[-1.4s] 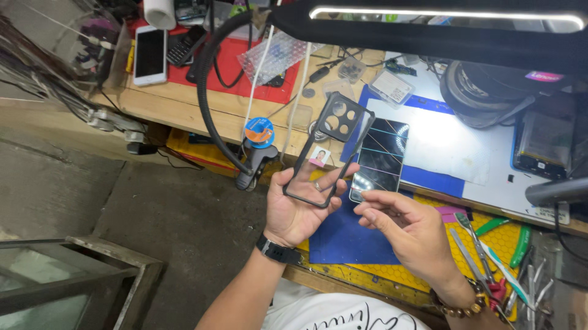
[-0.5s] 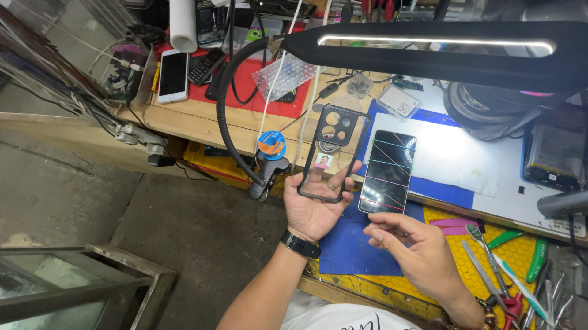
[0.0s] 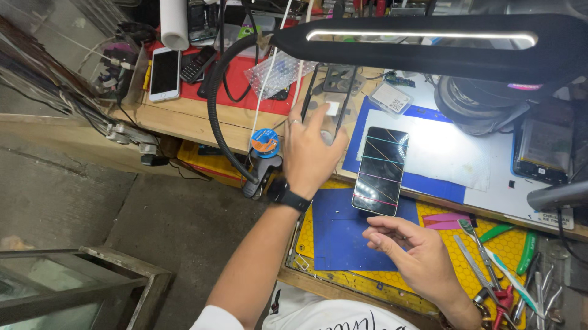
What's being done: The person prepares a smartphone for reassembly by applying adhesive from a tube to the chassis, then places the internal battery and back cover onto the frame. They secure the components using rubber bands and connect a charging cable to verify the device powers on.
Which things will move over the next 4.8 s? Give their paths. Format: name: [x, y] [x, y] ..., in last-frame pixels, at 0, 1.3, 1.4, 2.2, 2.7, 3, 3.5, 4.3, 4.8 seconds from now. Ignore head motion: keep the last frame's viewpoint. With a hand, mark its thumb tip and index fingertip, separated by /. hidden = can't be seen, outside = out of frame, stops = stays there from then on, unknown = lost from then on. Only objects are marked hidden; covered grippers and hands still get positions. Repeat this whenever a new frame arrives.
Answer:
clear phone case with black rim: [331, 96] [319, 89] stops
beige charging cable: [296, 99] [297, 166] [290, 168] [247, 204] [309, 220] [281, 193] [283, 192] [307, 190] [310, 190]
left hand: [340, 129]/[324, 100] [293, 187]/[290, 187] [284, 197]/[280, 195] [229, 150]/[241, 155] [304, 190]/[284, 163] [352, 201]/[350, 184] [366, 203]/[360, 191] stops
right hand: [378, 238]/[371, 221] [338, 274]/[333, 261] [328, 276]/[324, 251] [369, 302]/[357, 277] [380, 236]/[400, 226] [371, 217]/[396, 203] [376, 213]/[390, 202] outside/[433, 302] [384, 259]/[374, 263]

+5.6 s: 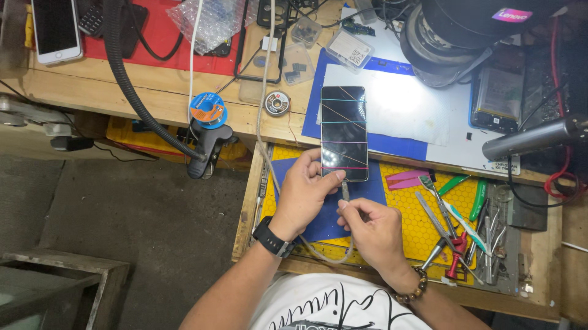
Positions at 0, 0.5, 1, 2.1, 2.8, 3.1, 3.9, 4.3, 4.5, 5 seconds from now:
left hand: [341, 173]/[333, 154] [345, 176]/[337, 158] [346, 175]/[340, 161] [346, 181]/[343, 167] [343, 196]/[335, 167] [332, 204]/[319, 180] [327, 199]/[324, 189] stops
right hand: [341, 204]/[338, 212] [345, 206]/[347, 213] [348, 207]/[355, 214] [347, 205]/[356, 214] [381, 193]/[361, 196] stops

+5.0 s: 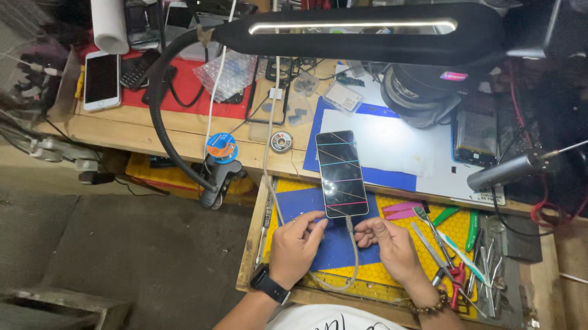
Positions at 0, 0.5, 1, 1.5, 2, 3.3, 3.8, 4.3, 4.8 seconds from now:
left hand: [324, 222]/[322, 213] [324, 222]/[323, 213] [310, 206]/[317, 191] [314, 202]/[319, 187] [318, 206]/[321, 183] [326, 212]/[320, 179] stops
right hand: [377, 220]/[358, 228] [376, 222]/[359, 229] [383, 214]/[368, 201] [387, 210]/[366, 209] [382, 210]/[364, 209] [366, 226]/[355, 215] [366, 228]/[356, 217] [476, 209]/[486, 211] [481, 164]/[506, 160]

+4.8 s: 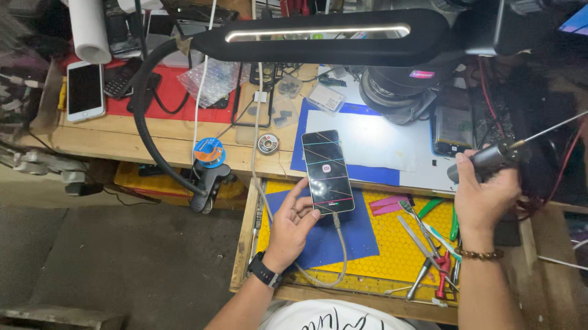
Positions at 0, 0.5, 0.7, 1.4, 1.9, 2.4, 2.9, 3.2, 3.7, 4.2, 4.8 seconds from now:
dark gray rotary tool with long metal rod: [484, 160] [445, 203] [411, 210] [395, 211] [392, 211] [392, 211] [392, 212] [392, 211] [392, 212] [390, 210] [399, 220]
right hand: [459, 157]/[482, 152] [433, 198]/[432, 189] [419, 203]/[397, 194] [394, 205]/[387, 197] [390, 204]/[385, 196] [390, 203]/[385, 196] [390, 205]/[385, 197] [389, 205]/[385, 197] [389, 205]/[384, 197] [388, 203]/[383, 195] [399, 213]/[391, 207]

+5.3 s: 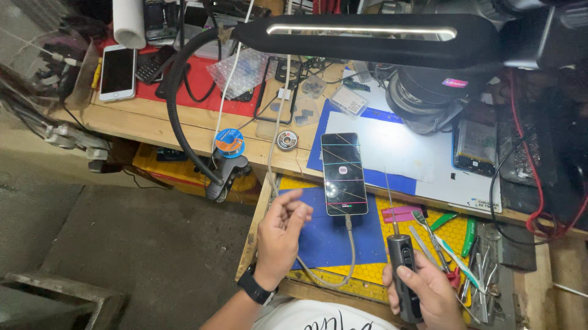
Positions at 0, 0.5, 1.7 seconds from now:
dark gray rotary tool with long metal rod: [405, 275] [357, 293] [342, 291]
left hand: [303, 211]/[303, 198] [332, 263]/[344, 255] [278, 218]/[284, 214]
right hand: [404, 270]/[392, 251] [356, 302]/[344, 273] [346, 311]/[332, 282]

